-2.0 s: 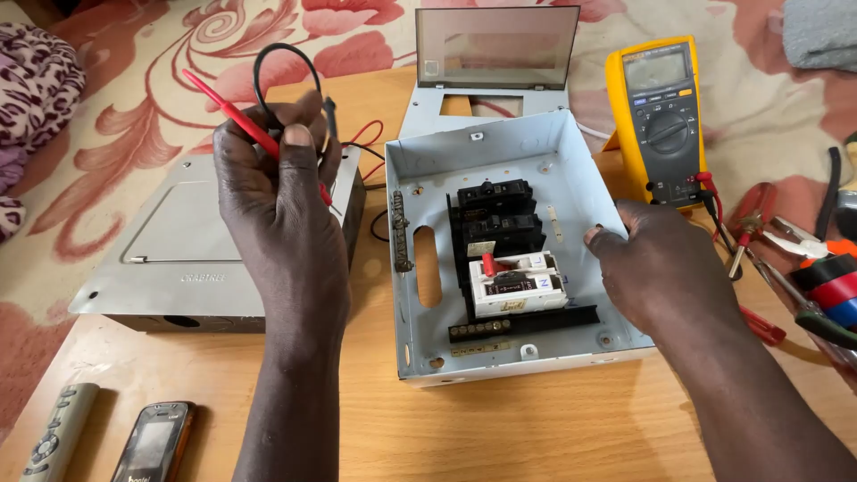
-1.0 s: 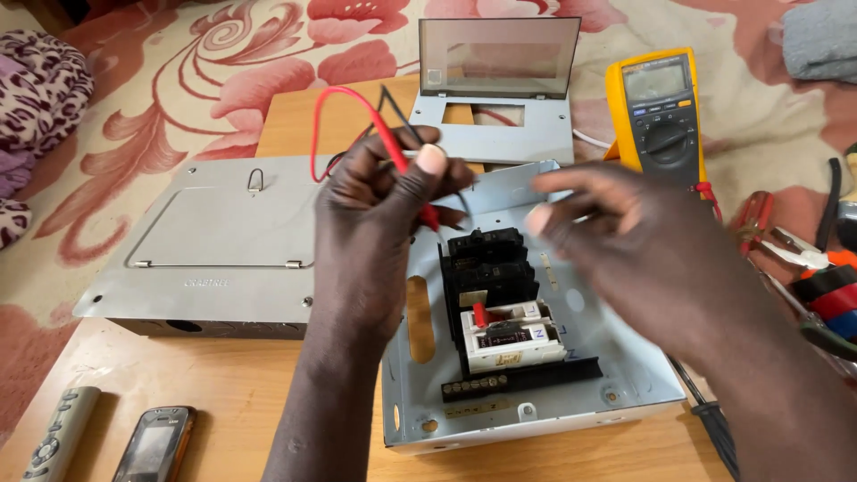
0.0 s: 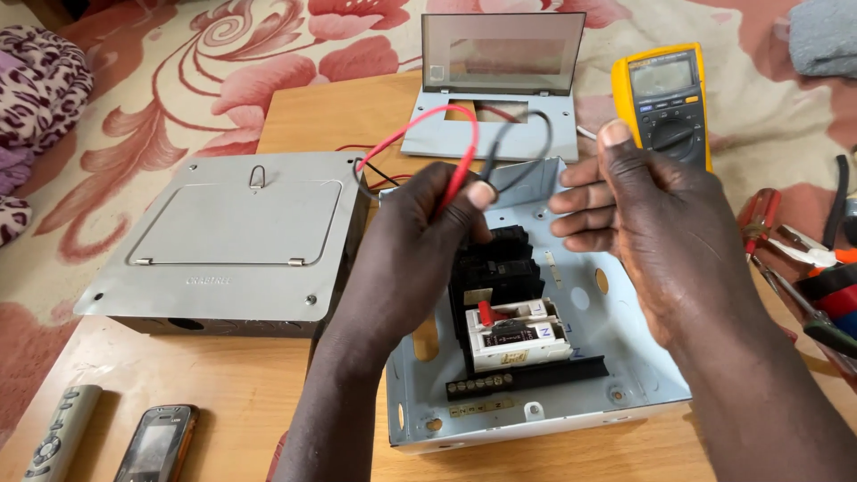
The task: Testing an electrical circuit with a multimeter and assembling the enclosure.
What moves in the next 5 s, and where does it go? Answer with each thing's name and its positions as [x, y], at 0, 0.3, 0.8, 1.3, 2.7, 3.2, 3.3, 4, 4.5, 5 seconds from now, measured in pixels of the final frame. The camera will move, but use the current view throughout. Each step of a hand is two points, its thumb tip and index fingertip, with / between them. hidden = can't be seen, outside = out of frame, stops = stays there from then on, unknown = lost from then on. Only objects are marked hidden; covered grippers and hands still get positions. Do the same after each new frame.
red test probe: [453, 190] [436, 172] [430, 166] [433, 167] [435, 168] [433, 168] [431, 167] [436, 173] [457, 181] [420, 194]
black test probe: [482, 185] [461, 162] [454, 171] [458, 176] [459, 180] [457, 178] [454, 177] [459, 178] [489, 182] [521, 201]
yellow digital multimeter: [666, 125] [666, 125] [674, 124] [659, 132] [652, 134] [647, 136] [646, 135] [654, 132] stops
left hand: [489, 186]/[477, 228] [464, 162]/[478, 191] [455, 157]/[465, 211] [460, 161]/[471, 213] [460, 162]/[472, 218] [457, 163]/[472, 219] [455, 163]/[470, 218] [463, 170]/[469, 220] [490, 173]/[497, 215] [395, 152]/[433, 145]
right hand: [611, 125]/[565, 182] [643, 151]/[625, 175] [644, 171]/[699, 124] [639, 170]/[709, 121] [655, 130]/[665, 149] [652, 132]/[672, 129] [654, 129]/[670, 132] [662, 146]/[667, 157] [472, 224]/[466, 212] [505, 213]/[513, 201]

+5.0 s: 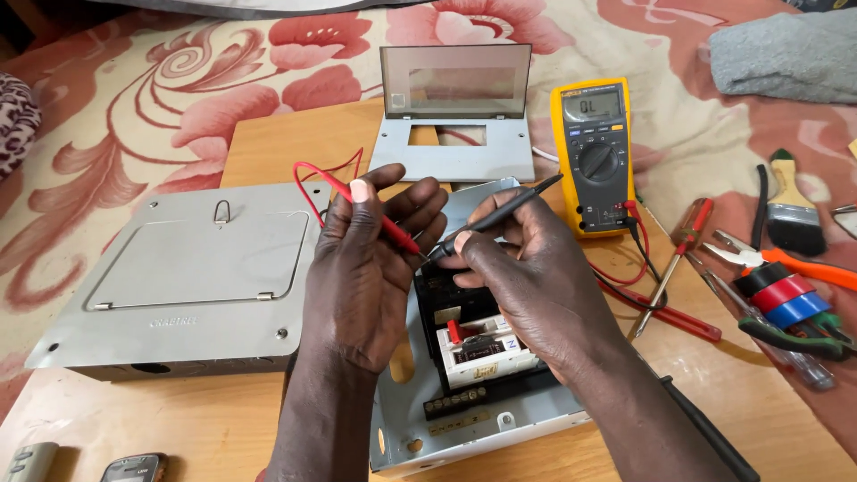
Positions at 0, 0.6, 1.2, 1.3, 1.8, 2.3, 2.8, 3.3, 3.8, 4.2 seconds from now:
red test probe: [386, 225] [393, 227] [405, 230] [416, 235] [452, 245] [456, 248] stops
black test probe: [482, 226] [484, 225] [514, 239] [531, 249] [552, 255] [543, 260] [540, 270] [549, 275] [554, 284] [552, 297]
left hand: [360, 187]/[395, 178] [371, 188]/[407, 184] [377, 184]/[436, 184] [397, 185]/[458, 197] [450, 221]/[480, 258] [452, 209]/[477, 258] [456, 207]/[475, 263] stops
right hand: [468, 238]/[475, 226] [470, 238]/[473, 225] [518, 198]/[501, 232] [522, 208]/[515, 251] [531, 205]/[531, 252] [517, 206]/[517, 264] [519, 228]/[518, 272] [532, 245]/[522, 286] [536, 264]/[529, 302] [535, 280]/[536, 316]

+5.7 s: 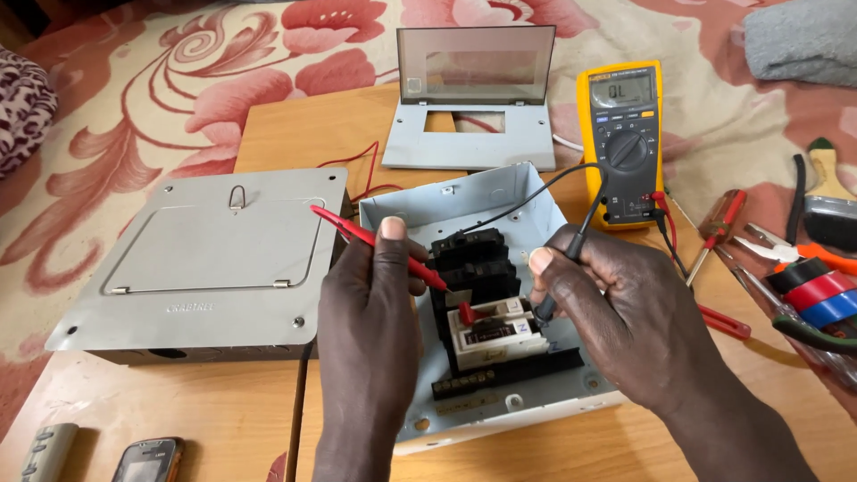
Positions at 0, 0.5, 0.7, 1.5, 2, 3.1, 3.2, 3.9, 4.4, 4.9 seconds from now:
open metal breaker enclosure: [489, 300] [478, 264] [477, 256] [473, 242] stops
red test probe: [399, 257] [404, 219] [404, 210] [410, 208] [411, 232] [431, 244] stops
black test probe: [561, 276] [534, 227] [530, 219] [519, 206] [524, 205] [524, 204] [524, 202] [524, 203] [520, 205] [516, 206]
left hand: [388, 220]/[430, 272] [404, 195]/[420, 235] [403, 184]/[419, 224] [406, 187]/[418, 221] [442, 228]/[433, 269] [455, 258]/[447, 249] [455, 254]/[450, 247] [445, 251]/[442, 241] [445, 250]/[457, 233] [451, 248]/[463, 234]
right hand: [541, 257]/[542, 302] [514, 201]/[514, 237] [507, 198]/[511, 231] [499, 187]/[515, 223] [507, 185]/[506, 211] [505, 187]/[506, 216] [507, 187]/[504, 213] [507, 186]/[505, 221] [503, 189]/[495, 219] [499, 191]/[502, 229]

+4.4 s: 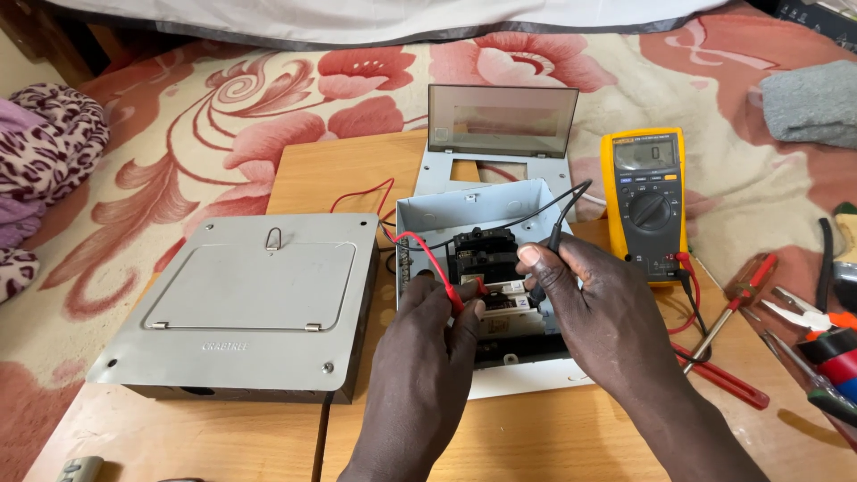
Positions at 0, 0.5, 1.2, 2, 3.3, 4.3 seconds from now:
red test probe: [454, 299] [460, 301] [471, 302] [507, 292] [452, 297] [457, 290]
left hand: [474, 305]/[485, 287] [481, 305]/[491, 289] [493, 313]/[490, 285] [506, 317]/[522, 271] [468, 305]/[462, 316] [483, 295]/[468, 291]
right hand: [532, 249]/[522, 275] [529, 251]/[529, 285] [525, 249]/[535, 287] [537, 245]/[536, 284] [534, 254]/[520, 262] [516, 279]/[525, 286]

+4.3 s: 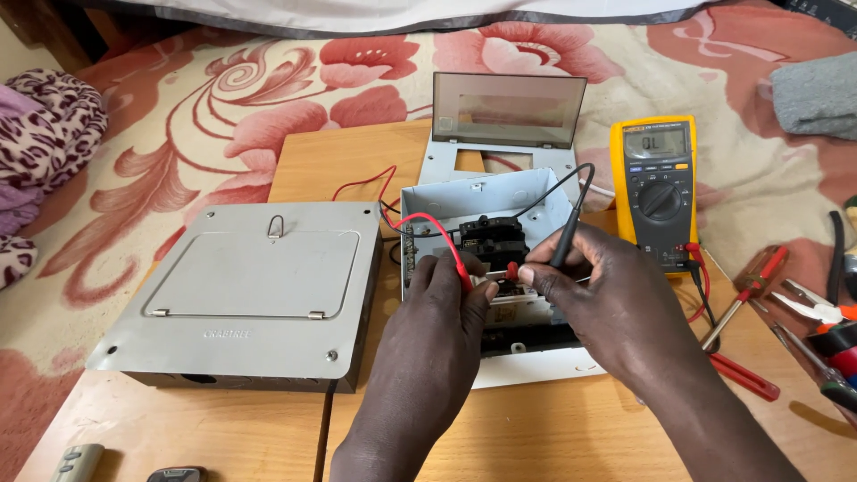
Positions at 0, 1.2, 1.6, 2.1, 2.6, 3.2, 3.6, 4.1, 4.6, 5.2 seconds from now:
red test probe: [463, 278] [463, 277] [467, 278] [465, 278] [467, 277] [463, 276] [463, 276] [436, 258] [430, 253] [428, 251]
black test probe: [561, 252] [564, 263] [565, 264] [549, 263] [550, 259] [552, 256] [552, 254] [567, 246] [582, 236] [561, 247]
left hand: [490, 283]/[474, 280] [491, 286]/[468, 313] [493, 285]/[470, 315] [491, 289]/[474, 304] [492, 287]/[473, 301] [490, 288]/[472, 297] [491, 281]/[487, 290] [461, 254]/[462, 272] [452, 246]/[458, 271] [440, 242]/[450, 250]
right hand: [524, 267]/[532, 274] [528, 282]/[518, 272] [529, 285]/[516, 269] [520, 285]/[491, 274] [521, 285]/[493, 274] [519, 287]/[499, 272] [521, 282]/[498, 274] [532, 262]/[515, 260] [559, 229]/[558, 233] [533, 252]/[542, 258]

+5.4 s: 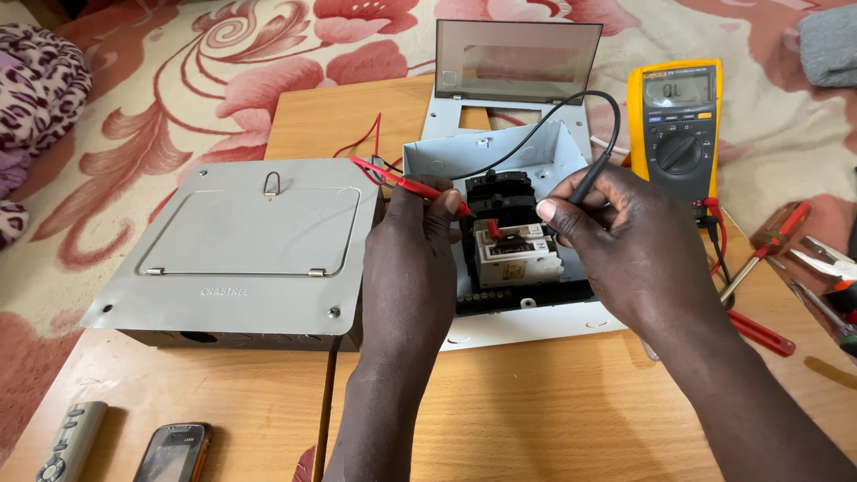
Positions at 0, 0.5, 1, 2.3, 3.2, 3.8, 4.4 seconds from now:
red test probe: [438, 197] [435, 191] [425, 187] [517, 184] [536, 158] [545, 153] [458, 149]
black test probe: [577, 197] [579, 195] [579, 195] [564, 185] stops
left hand: [446, 193]/[453, 200] [455, 195]/[449, 210] [447, 183]/[449, 204] [553, 193]/[537, 177] [554, 168]/[530, 194] [553, 170]/[536, 182] [461, 148]/[465, 130]
right hand: [545, 204]/[554, 214] [547, 203]/[554, 211] [545, 204]/[554, 212] [563, 209]/[544, 227] [580, 211]/[556, 205] [582, 228]/[548, 221] [565, 218]/[554, 225]

